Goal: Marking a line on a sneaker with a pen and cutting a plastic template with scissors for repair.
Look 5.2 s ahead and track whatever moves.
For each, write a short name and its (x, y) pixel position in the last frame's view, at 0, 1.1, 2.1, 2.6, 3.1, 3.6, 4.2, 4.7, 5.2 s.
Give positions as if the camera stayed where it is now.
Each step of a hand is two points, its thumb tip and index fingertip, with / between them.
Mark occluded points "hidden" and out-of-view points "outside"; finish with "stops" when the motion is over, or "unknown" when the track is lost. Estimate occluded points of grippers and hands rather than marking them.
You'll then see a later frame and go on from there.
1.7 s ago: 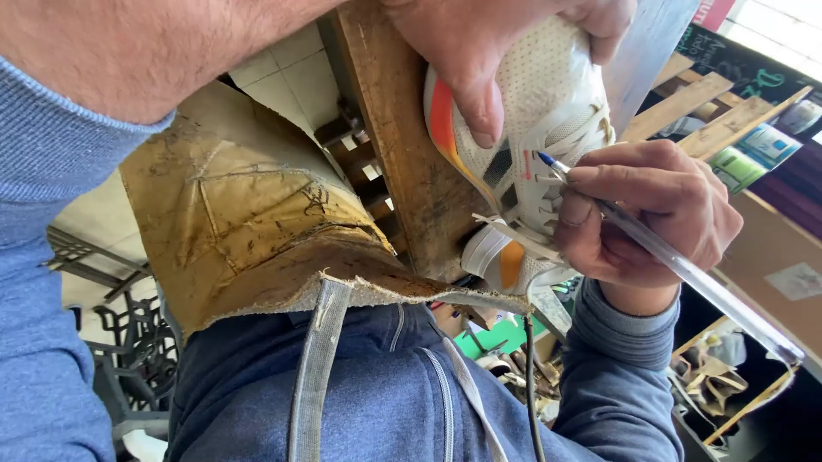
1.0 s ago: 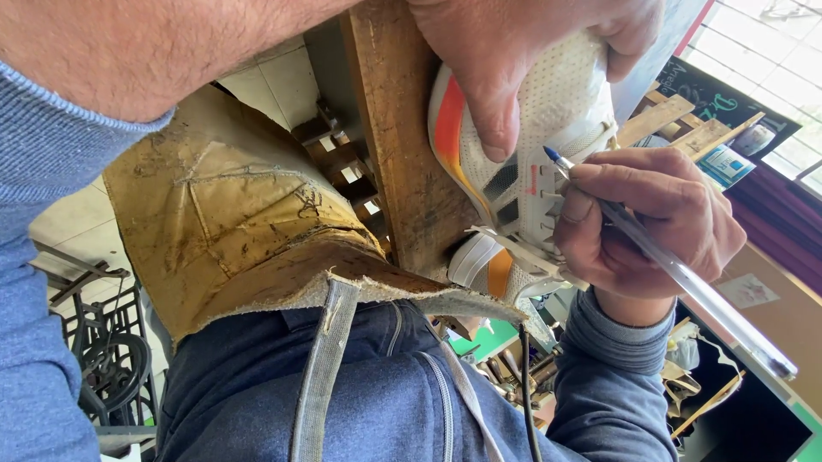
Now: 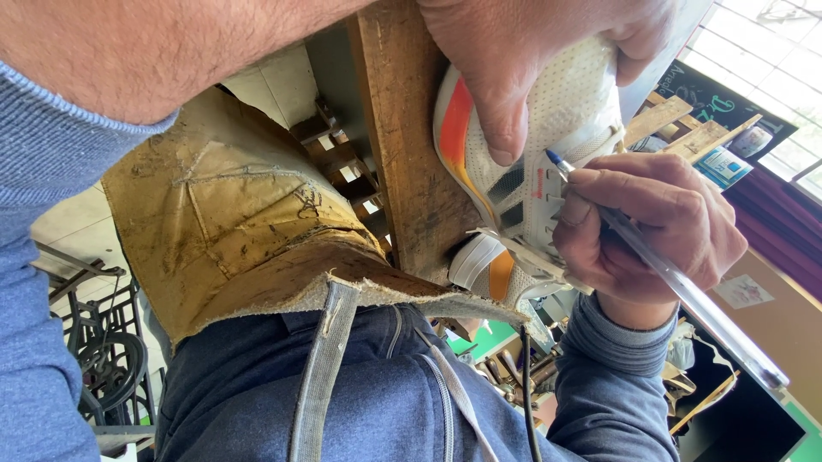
clear ballpoint pen with blue tip: (665, 267) (656, 267) (672, 263) (672, 261) (716, 274) (724, 249) (688, 247) (669, 255) (663, 261)
white sneaker with red-orange sole stripe: (542, 137) (540, 140) (539, 141) (538, 143) (543, 149) (579, 143) (577, 131) (576, 126) (571, 128)
clear plastic template sheet: (564, 131) (561, 132) (565, 133) (562, 133) (558, 123) (580, 113) (577, 106) (574, 103) (568, 105)
left hand: (512, 160)/(624, 70) (511, 161)/(621, 73) (505, 162)/(619, 74) (504, 164)/(610, 82) (489, 168)/(603, 78) (498, 179)/(622, 77) (500, 163)/(616, 71) (488, 165)/(603, 69) (488, 165)/(598, 70)
right hand: (585, 177)/(584, 182) (571, 185)/(572, 183) (590, 178)/(590, 174) (587, 179)/(587, 175) (629, 202)/(622, 192) (654, 183)/(649, 172) (620, 174)/(616, 170) (599, 178)/(589, 178) (592, 189)/(579, 186)

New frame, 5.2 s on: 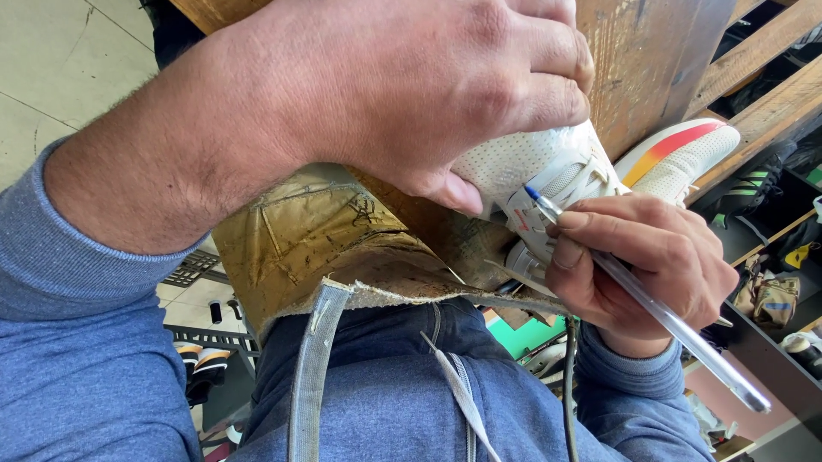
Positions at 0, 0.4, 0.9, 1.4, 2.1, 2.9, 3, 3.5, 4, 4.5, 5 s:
clear ballpoint pen with blue tip: (646, 298) (637, 300) (657, 294) (675, 282) (680, 281) (703, 263) (688, 270) (740, 262) (786, 292) (720, 261) (708, 266)
white sneaker with red-orange sole stripe: (539, 177) (539, 177) (541, 175) (554, 176) (552, 173) (563, 176) (563, 176) (564, 175) (597, 167) (625, 139) (625, 131)
clear plastic template sheet: (533, 157) (533, 157) (537, 153) (543, 157) (540, 158) (544, 161) (543, 160) (544, 160) (561, 155) (586, 141) (587, 133)
left hand: (470, 218)/(556, 120) (471, 224)/(551, 123) (464, 220)/(551, 115) (483, 222)/(582, 106) (486, 221)/(587, 104) (487, 223)/(590, 107) (488, 224)/(589, 106) (487, 221)/(595, 105) (507, 213)/(611, 108) (572, 192)/(613, 98) (576, 185)/(616, 92)
right hand: (566, 232)/(565, 222) (559, 241)/(575, 222) (575, 227)/(573, 222) (588, 217)/(582, 210) (588, 216)/(585, 214) (612, 205)/(608, 193) (595, 212)/(591, 198) (646, 214)/(633, 197) (715, 258)/(703, 224) (626, 211)/(615, 196) (610, 210)/(605, 197)

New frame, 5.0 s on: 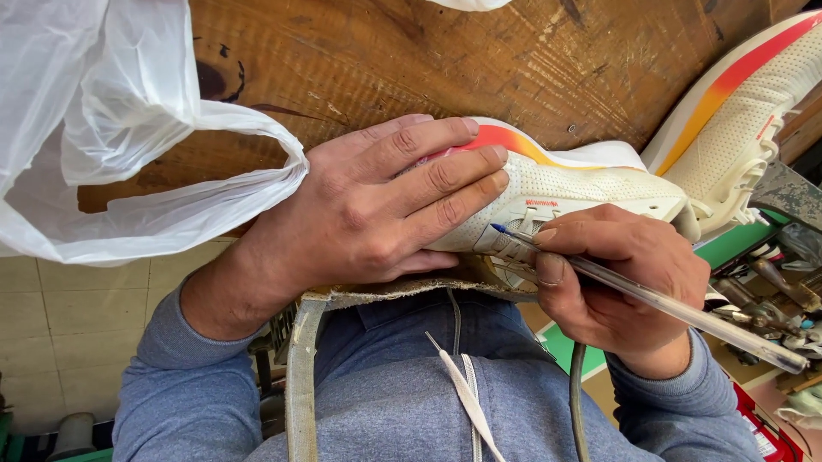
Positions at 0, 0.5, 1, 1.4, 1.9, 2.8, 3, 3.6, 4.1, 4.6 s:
clear ballpoint pen with blue tip: (647, 295) (646, 292) (653, 289) (677, 286) (733, 302) (676, 220) (675, 213) (673, 215) (721, 226) (659, 285)
white sneaker with red-orange sole stripe: (520, 203) (521, 196) (527, 192) (527, 197) (506, 229) (494, 232) (493, 229) (496, 229) (497, 231) (500, 241)
left hand: (487, 258)/(500, 176) (484, 253)/(499, 174) (485, 253)/(503, 175) (486, 254)/(504, 176) (459, 263)/(495, 182) (471, 262)/(495, 183) (468, 260)/(493, 182) (466, 260)/(494, 178) (466, 259)/(499, 183) (455, 264)/(505, 198)
right hand: (546, 254)/(548, 237) (545, 244)/(549, 229) (556, 238)/(556, 227) (571, 241)/(572, 223) (682, 281)/(683, 250) (588, 210)/(591, 190) (584, 205)/(587, 185) (581, 199)/(585, 186) (659, 201)/(647, 187) (622, 297)/(610, 225)

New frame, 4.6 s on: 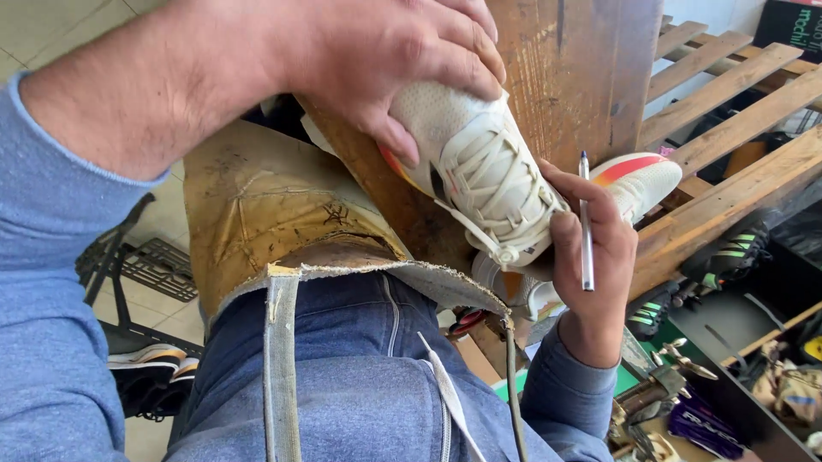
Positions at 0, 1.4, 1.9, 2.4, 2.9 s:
clear ballpoint pen with blue tip: (586, 221) (560, 216) stops
clear plastic template sheet: (456, 118) (476, 139) (472, 131) (483, 132) (484, 128)
left hand: (410, 173)/(494, 103) (413, 153)/(513, 137) (412, 152)/(515, 124) (422, 148)/(523, 124) (430, 148)/(523, 122)
right hand: (562, 213)/(554, 175) (536, 217)/(531, 178) (530, 210)/(529, 176) (536, 217)/(539, 177) (527, 217)/(539, 174)

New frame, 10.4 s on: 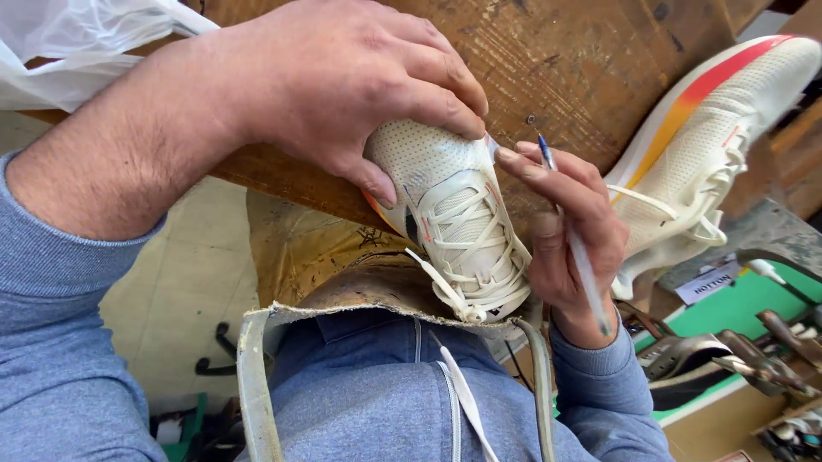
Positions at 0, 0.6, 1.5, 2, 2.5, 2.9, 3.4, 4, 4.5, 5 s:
clear ballpoint pen with blue tip: (574, 236) (554, 226) (572, 280) (502, 240) (491, 234) (490, 228) (490, 232) (500, 219) (541, 199) (525, 215)
white sneaker with red-orange sole stripe: (446, 193) (452, 184) (436, 194) (441, 197) (441, 196) (440, 196) (438, 198) (438, 197) (429, 187) (415, 186)
clear plastic template sheet: (444, 164) (444, 162) (445, 169) (461, 169) (461, 167) (460, 166) (458, 167) (457, 167) (438, 165) (424, 162)
left hand: (380, 214)/(478, 140) (406, 210)/(481, 132) (388, 203)/(474, 140) (402, 198)/(482, 133) (403, 196)/(477, 128) (405, 197)/(477, 132) (403, 199)/(471, 136) (405, 199)/(471, 134) (381, 214)/(458, 135) (357, 209)/(439, 133)
right hand: (548, 219)/(531, 175) (527, 216)/(500, 187) (496, 240)/(500, 226) (442, 198)/(450, 191) (437, 188)/(445, 189) (437, 188)/(446, 183) (436, 192)/(442, 187) (444, 184)/(458, 175) (479, 175)/(509, 166) (447, 181)/(451, 168)

